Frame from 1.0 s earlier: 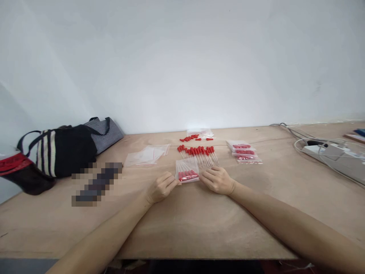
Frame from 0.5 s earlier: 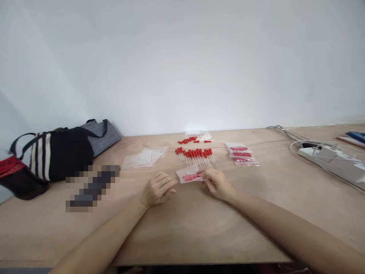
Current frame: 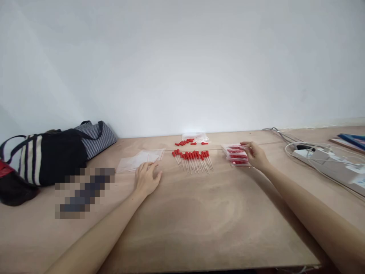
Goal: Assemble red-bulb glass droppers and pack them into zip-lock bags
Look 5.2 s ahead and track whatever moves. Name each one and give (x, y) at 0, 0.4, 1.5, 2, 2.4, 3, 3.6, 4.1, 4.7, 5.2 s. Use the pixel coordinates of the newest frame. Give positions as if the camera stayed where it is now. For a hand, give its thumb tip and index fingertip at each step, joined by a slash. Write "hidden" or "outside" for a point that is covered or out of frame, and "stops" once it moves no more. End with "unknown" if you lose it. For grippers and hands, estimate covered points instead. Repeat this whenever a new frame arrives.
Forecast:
zip-lock bag filled with red droppers: (236, 151) (229, 147) stops
clear zip-lock bag: (139, 162) (141, 162) (168, 189) (174, 190) (177, 190) (180, 193) (190, 191) (201, 190) (199, 192) (199, 193)
red-bulb glass dropper: (209, 159) (209, 159) (210, 156) (217, 171) (212, 171) (197, 194) (199, 193) (203, 194) (201, 202) (200, 200)
left hand: (160, 171)/(158, 166) (157, 169)/(149, 163) (183, 200)/(181, 180) (198, 204)/(192, 172) (201, 204)/(194, 172) (204, 206)/(197, 173) (196, 208)/(201, 190) (193, 187)/(196, 187) (185, 199)/(193, 194) unknown
right hand: (243, 149)/(243, 150) (242, 155)/(241, 150) (208, 158)/(208, 159) (215, 169)/(220, 159) (211, 167)/(216, 165) (203, 197)/(199, 195) (207, 195)/(201, 192) (214, 191)/(206, 192) (212, 200)/(208, 200) (210, 160)/(213, 161)

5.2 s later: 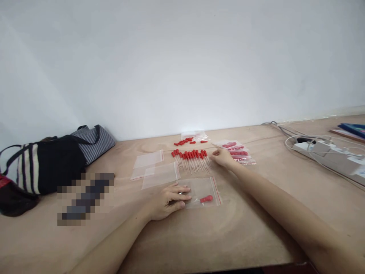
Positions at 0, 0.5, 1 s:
red-bulb glass dropper: (208, 159) (217, 166) (230, 175)

